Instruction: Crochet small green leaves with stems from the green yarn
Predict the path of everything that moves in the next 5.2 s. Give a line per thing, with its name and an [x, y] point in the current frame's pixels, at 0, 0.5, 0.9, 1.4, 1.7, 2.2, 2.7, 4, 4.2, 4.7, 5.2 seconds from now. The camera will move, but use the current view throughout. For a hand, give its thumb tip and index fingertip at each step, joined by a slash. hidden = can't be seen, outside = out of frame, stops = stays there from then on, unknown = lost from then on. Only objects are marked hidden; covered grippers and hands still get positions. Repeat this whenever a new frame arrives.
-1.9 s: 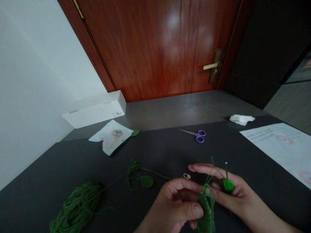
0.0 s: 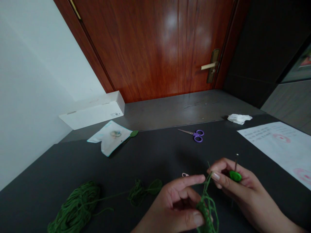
green crocheted leaf with wire stem: [206, 215] [200, 216] [200, 214] [192, 201] [186, 191] [177, 183] [180, 185] [161, 172] [174, 180] [188, 191] [188, 190]
green-handled crochet hook: [235, 176] [247, 160] [231, 173] [224, 185] [223, 182] [224, 177] [219, 187] [221, 174] [222, 176] [219, 186] [221, 188]
left hand: [206, 226]/[202, 181] [205, 224]/[201, 186] [203, 214]/[202, 188] [195, 202]/[197, 184] [193, 197]/[192, 181] [184, 186]/[184, 177] [184, 187]/[183, 180] [165, 170]/[166, 169] [180, 179]/[181, 178] [196, 193]/[196, 190] [194, 191]/[194, 188]
right hand: [210, 172]/[212, 180] [222, 155]/[224, 155] [207, 172]/[200, 163] [202, 190]/[206, 197] [201, 181]/[201, 189] [203, 179]/[195, 161] [198, 193]/[197, 201] [200, 173]/[198, 178] [200, 183]/[193, 169] [201, 196]/[200, 197] [199, 196]/[203, 200]

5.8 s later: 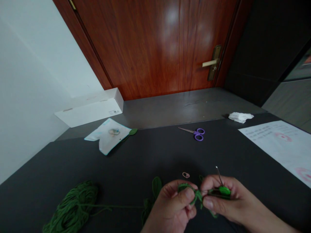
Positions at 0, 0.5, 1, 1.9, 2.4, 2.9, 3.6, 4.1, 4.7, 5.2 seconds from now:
green crocheted leaf with wire stem: [189, 190] [187, 188] [194, 197] [194, 198] [192, 195] [192, 196] [193, 213] [197, 211] [194, 198] [194, 198]
green-handled crochet hook: [225, 191] [230, 189] [223, 191] [223, 185] [229, 189] [230, 189] [241, 203] [242, 200] [236, 198] [237, 201]
left hand: [193, 192]/[192, 189] [192, 189]/[192, 185] [200, 201]/[203, 201] [202, 206]/[205, 203] [204, 203]/[200, 195] [204, 201]/[200, 196] [198, 204]/[208, 209] [205, 211]/[211, 207] [207, 204]/[208, 204] [206, 204]/[199, 198]
right hand: [204, 203]/[205, 201] [205, 190]/[207, 192] [201, 192]/[204, 202] [202, 188]/[204, 193] [205, 199]/[197, 182] [208, 202]/[204, 193] [212, 207]/[218, 210] [214, 200]/[212, 208] [212, 191]/[209, 200] [207, 204]/[208, 201]

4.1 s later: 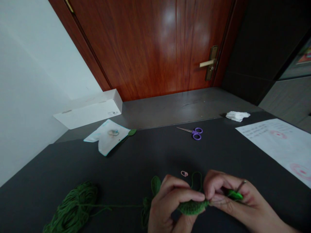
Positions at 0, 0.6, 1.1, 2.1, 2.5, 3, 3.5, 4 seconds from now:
green crocheted leaf with wire stem: [193, 207] [191, 195] [190, 194] [191, 201] [194, 195] [190, 191] [193, 192] [181, 183]
green-handled crochet hook: [235, 195] [231, 193] [231, 196] [225, 191] [238, 203] [228, 194] [230, 193] [243, 186]
left hand: [201, 206]/[207, 202] [202, 200]/[203, 200] [202, 200]/[196, 195] [200, 196]/[200, 198] [199, 198]/[197, 201] [197, 194]/[194, 194] [202, 198]/[198, 197] [189, 186]/[186, 186]
right hand: [209, 196]/[207, 204] [208, 187]/[205, 196] [203, 201]/[204, 198] [200, 194]/[203, 196] [205, 201]/[214, 209] [201, 201]/[202, 200] [207, 190]/[212, 201] [210, 186]/[214, 185]

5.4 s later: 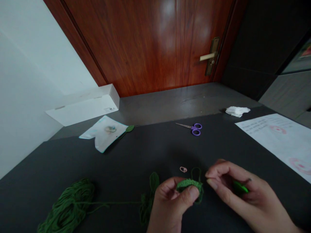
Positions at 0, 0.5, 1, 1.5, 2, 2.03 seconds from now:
green-handled crochet hook: [241, 188] [239, 202] [232, 197] [234, 190] [237, 189] [238, 188]
right hand: [209, 184]/[208, 189] [209, 191]/[210, 198] [208, 190]/[208, 198] [206, 186]/[207, 198] [208, 185]/[208, 195] [207, 185]/[207, 194]

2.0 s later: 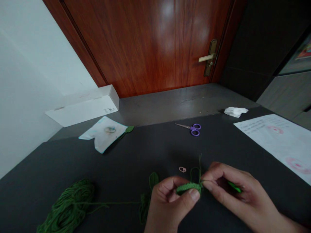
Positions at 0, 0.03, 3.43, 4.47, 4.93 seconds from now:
green crocheted leaf with wire stem: [189, 188] [189, 188] [200, 222] [198, 211] [187, 196]
green-handled crochet hook: [234, 187] [235, 187] [257, 208] [236, 198] [228, 186]
left hand: [200, 192]/[196, 193] [199, 192]/[196, 192] [203, 216]/[213, 217] [200, 209]/[210, 213] [198, 200]/[199, 196]
right hand: [206, 184]/[207, 194] [205, 184]/[206, 193] [219, 214]/[219, 221] [211, 218]/[217, 215] [204, 201]/[207, 197]

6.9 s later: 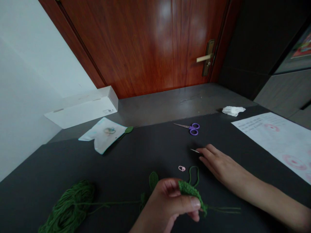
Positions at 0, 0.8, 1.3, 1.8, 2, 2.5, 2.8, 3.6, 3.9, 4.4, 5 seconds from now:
green crocheted leaf with wire stem: [191, 193] [184, 182] [187, 187] [187, 185] [188, 185] [185, 181] [187, 186] [186, 181] [186, 183] [188, 189] [183, 192]
left hand: [200, 203]/[198, 202] [194, 190]/[192, 189] [197, 194]/[190, 189] [199, 193]/[190, 188] [198, 192]/[190, 189] [194, 185]/[187, 186] [196, 188]/[191, 188] [194, 188]/[188, 188] [196, 187]/[189, 186] [198, 192]/[200, 189] [189, 189]/[197, 192]
right hand: [201, 158]/[194, 153] [204, 170]/[200, 171] [205, 196]/[199, 199] [206, 193]/[202, 203] [207, 195]/[207, 205] [205, 191]/[200, 195] [204, 189]/[203, 194] [201, 178]/[205, 186] [204, 186]/[203, 188] [202, 188]/[203, 195] [214, 209]/[201, 205]

